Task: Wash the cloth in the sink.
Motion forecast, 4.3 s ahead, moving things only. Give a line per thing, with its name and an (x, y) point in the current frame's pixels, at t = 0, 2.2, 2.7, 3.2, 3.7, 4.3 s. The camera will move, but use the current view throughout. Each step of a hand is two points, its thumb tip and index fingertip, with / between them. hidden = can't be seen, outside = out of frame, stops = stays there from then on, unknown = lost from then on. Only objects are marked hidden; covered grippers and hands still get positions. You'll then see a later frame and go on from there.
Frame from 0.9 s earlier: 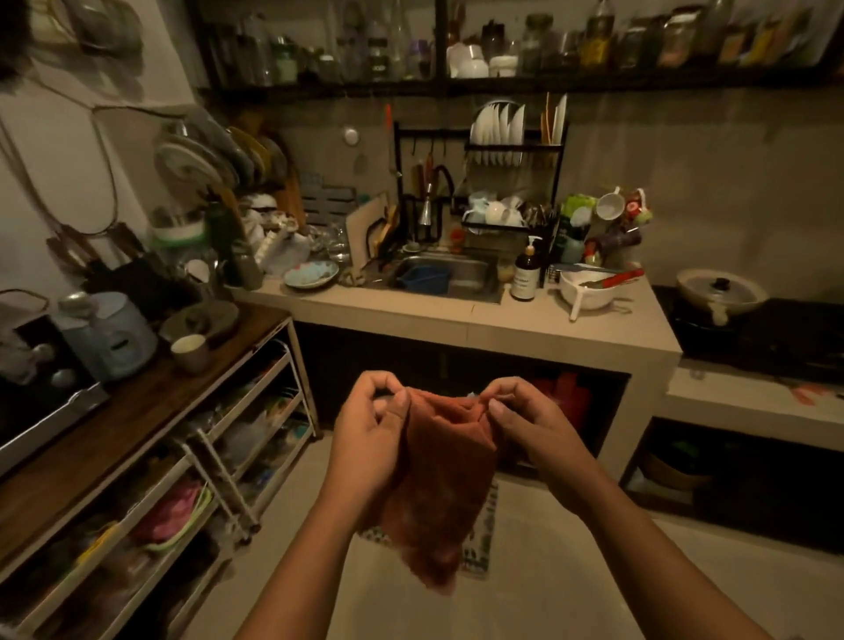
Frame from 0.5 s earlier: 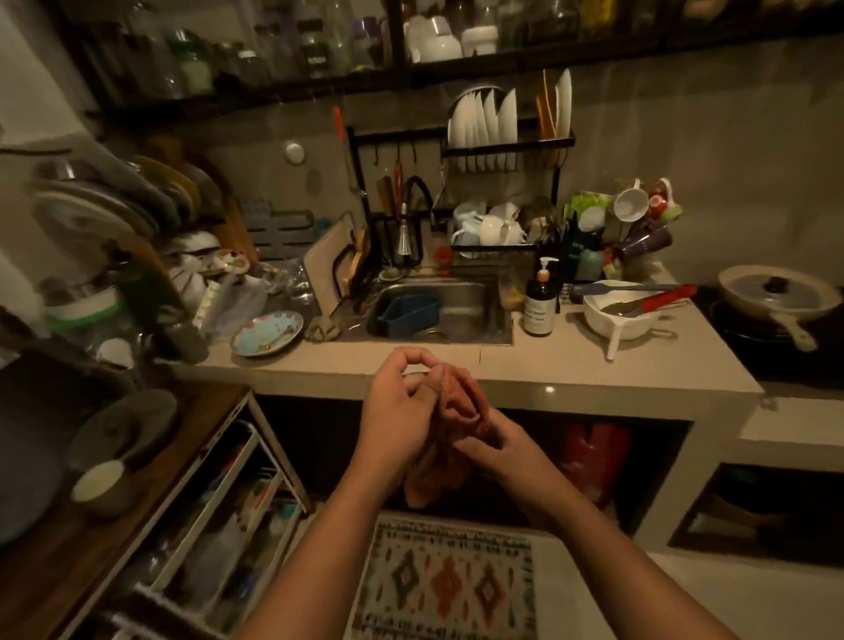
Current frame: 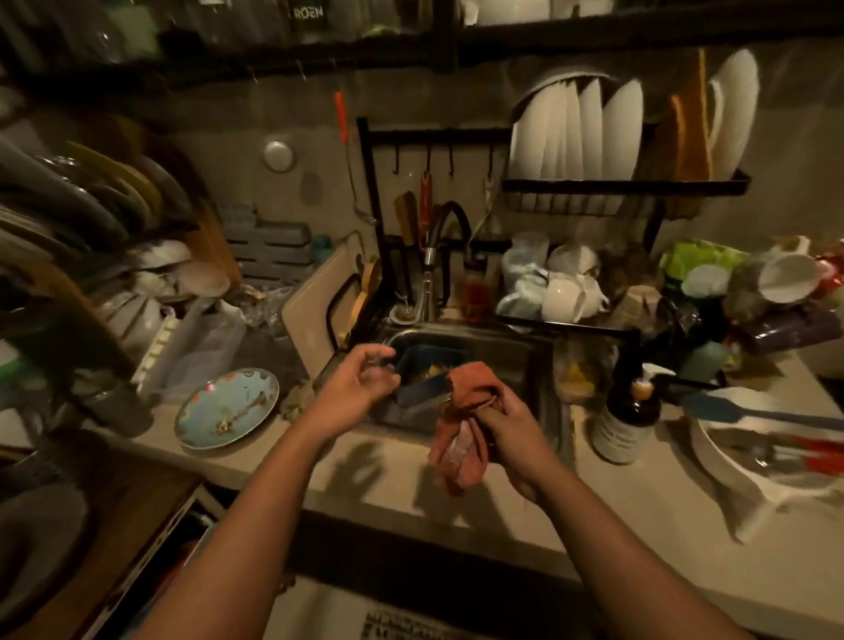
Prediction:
reddish-orange cloth: (463, 425) (420, 369) (416, 360) (407, 358) (414, 362) (408, 346)
left hand: (399, 379)/(399, 355) (421, 355)/(425, 352) (410, 346)/(419, 338) (413, 355)/(412, 341) (405, 344)/(405, 328) (402, 336)/(401, 323)
right hand: (467, 402)/(461, 378) (429, 360)/(424, 355) (430, 364)/(425, 363) (417, 363)/(417, 362) (432, 391)/(432, 379) (429, 371)/(428, 368)

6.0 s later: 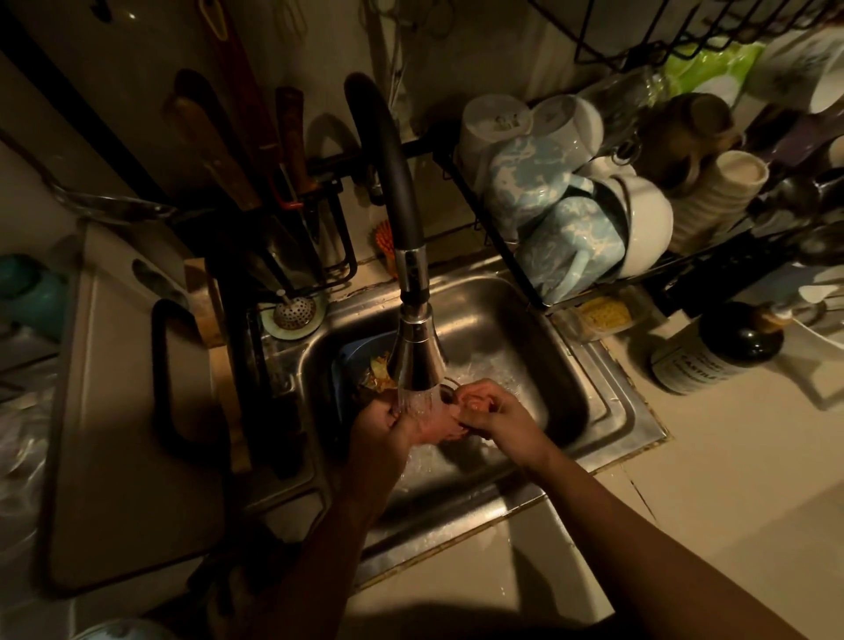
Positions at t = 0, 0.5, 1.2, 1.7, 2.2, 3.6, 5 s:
reddish-orange cloth: (433, 420) (422, 424) (411, 429) (392, 408) (410, 429) (429, 414) (418, 427)
left hand: (426, 414)/(424, 403) (445, 407)/(432, 412) (391, 409)/(393, 402) (388, 414)/(372, 391) (405, 396)/(414, 378) (400, 399)/(404, 386) (417, 444)/(423, 419)
right hand: (456, 416)/(460, 399) (438, 427)/(433, 411) (426, 438)/(420, 410) (443, 393)/(438, 401) (415, 407)/(405, 389) (453, 387)/(451, 401) (407, 416)/(407, 428)

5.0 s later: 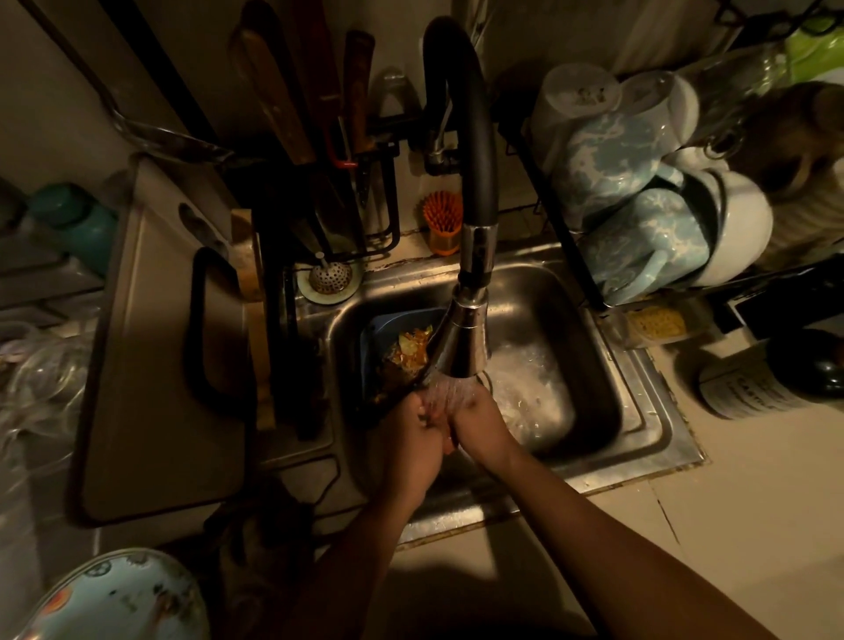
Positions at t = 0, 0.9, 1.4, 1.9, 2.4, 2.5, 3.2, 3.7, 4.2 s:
left hand: (440, 428)/(449, 404) (443, 409)/(437, 378) (409, 394)/(420, 385) (427, 405)/(440, 398) (439, 417)/(457, 410) (433, 418)/(455, 404) (437, 428)/(455, 417) (415, 416)/(433, 396) (435, 405)/(451, 394)
right hand: (433, 398)/(432, 411) (449, 409)/(443, 397) (450, 407)/(441, 388) (442, 419)/(438, 412) (459, 404)/(449, 397) (456, 412)/(446, 403) (450, 406)/(441, 412) (444, 418)/(434, 410) (474, 382)/(461, 376)

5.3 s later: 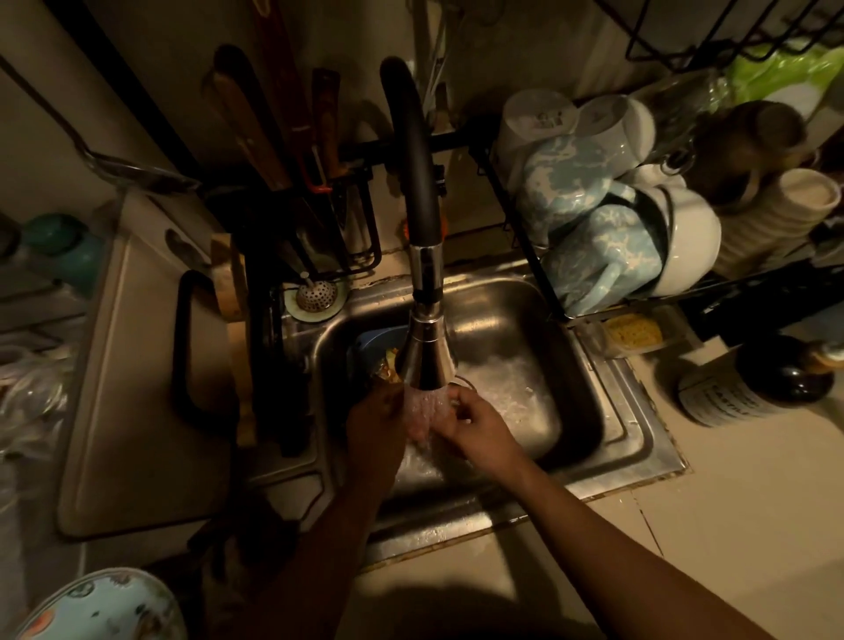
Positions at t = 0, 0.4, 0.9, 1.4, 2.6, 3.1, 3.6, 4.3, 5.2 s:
reddish-orange cloth: (423, 420) (425, 425) (420, 422) (428, 425) (422, 440) (416, 427) (423, 432) (414, 420) (420, 436)
left hand: (411, 409)/(418, 399) (408, 427)/(423, 420) (400, 407)/(413, 395) (423, 423)/(437, 418) (428, 436)/(428, 431) (402, 420)/(402, 403) (409, 426)/(418, 418) (412, 421)/(401, 403) (413, 431)/(408, 427)
right hand: (430, 419)/(431, 401) (431, 421)/(428, 426) (426, 425)/(416, 427) (441, 398)/(434, 403) (435, 420)/(422, 435) (434, 418)/(426, 436) (433, 420)/(427, 438) (454, 397)/(420, 413) (429, 426)/(421, 423)

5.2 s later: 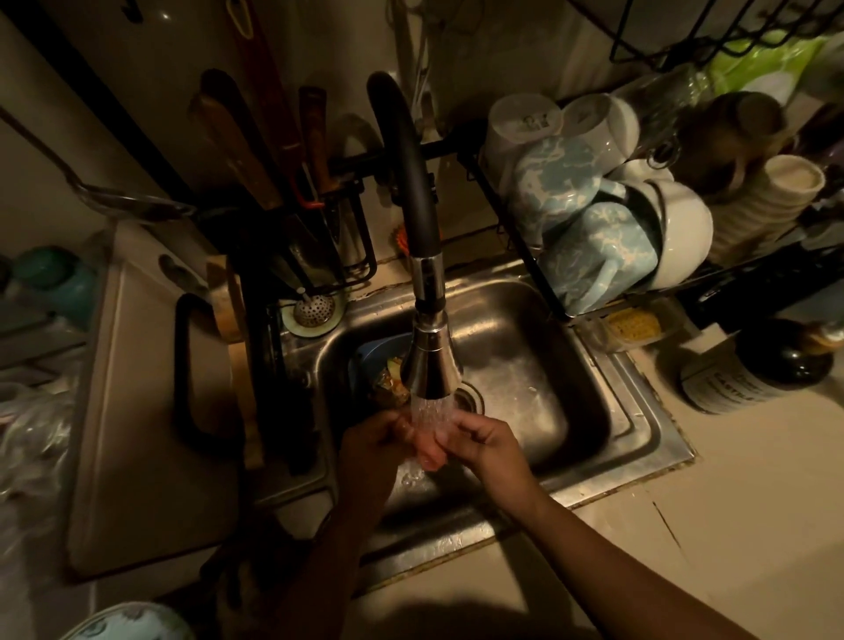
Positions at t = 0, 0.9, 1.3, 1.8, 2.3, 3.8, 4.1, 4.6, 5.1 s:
reddish-orange cloth: (429, 445) (428, 443) (438, 444) (431, 439) (429, 440) (433, 433) (430, 439) (428, 428) (452, 425)
left hand: (422, 439)/(416, 436) (409, 434)/(417, 421) (412, 432)/(427, 431) (407, 421)/(418, 420) (416, 422)/(417, 412) (415, 427)/(430, 409) (413, 425)/(425, 416) (408, 422)/(424, 401) (436, 313)/(433, 267)
right hand: (438, 434)/(429, 432) (424, 435)/(420, 434) (440, 426)/(431, 427) (447, 419)/(438, 428) (429, 424)/(428, 403) (437, 398)/(429, 389) (441, 411)/(430, 416) (433, 407)/(426, 395) (446, 394)/(442, 399)

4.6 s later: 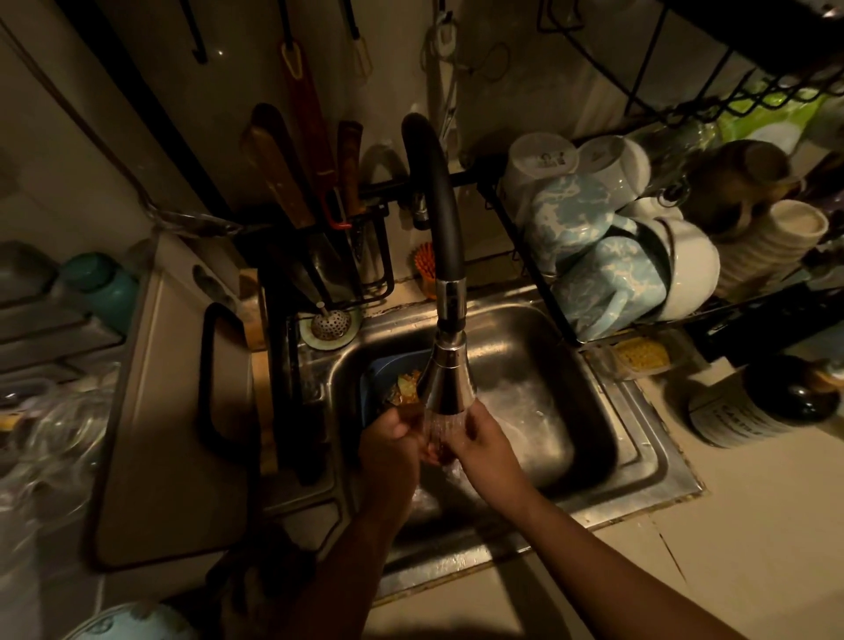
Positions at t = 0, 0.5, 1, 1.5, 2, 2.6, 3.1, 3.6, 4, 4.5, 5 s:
reddish-orange cloth: (438, 445) (462, 442) (468, 436) (473, 421) (472, 419) (509, 430) (452, 446) (454, 450) (455, 468) (444, 438) (447, 449)
faucet handle: (421, 215) (431, 209) (440, 205) (437, 205) (429, 205) (432, 213) stops
left hand: (418, 437)/(435, 418) (451, 332)/(450, 289) (467, 236)/(463, 202) (448, 237)/(460, 217) (449, 235)/(455, 217) (454, 416)/(449, 412) (446, 461)/(428, 417) (461, 449)/(445, 414) (455, 476)/(443, 444) (431, 445)/(426, 428) (435, 440)/(439, 423)
right hand: (444, 424)/(438, 412) (459, 411)/(454, 416) (448, 415)/(452, 408) (456, 410)/(456, 393) (466, 400)/(465, 384) (482, 425)/(492, 401) (458, 470)/(453, 416) (456, 415)/(441, 420) (447, 445)/(438, 458) (439, 431)/(430, 422) (437, 444)/(421, 430)

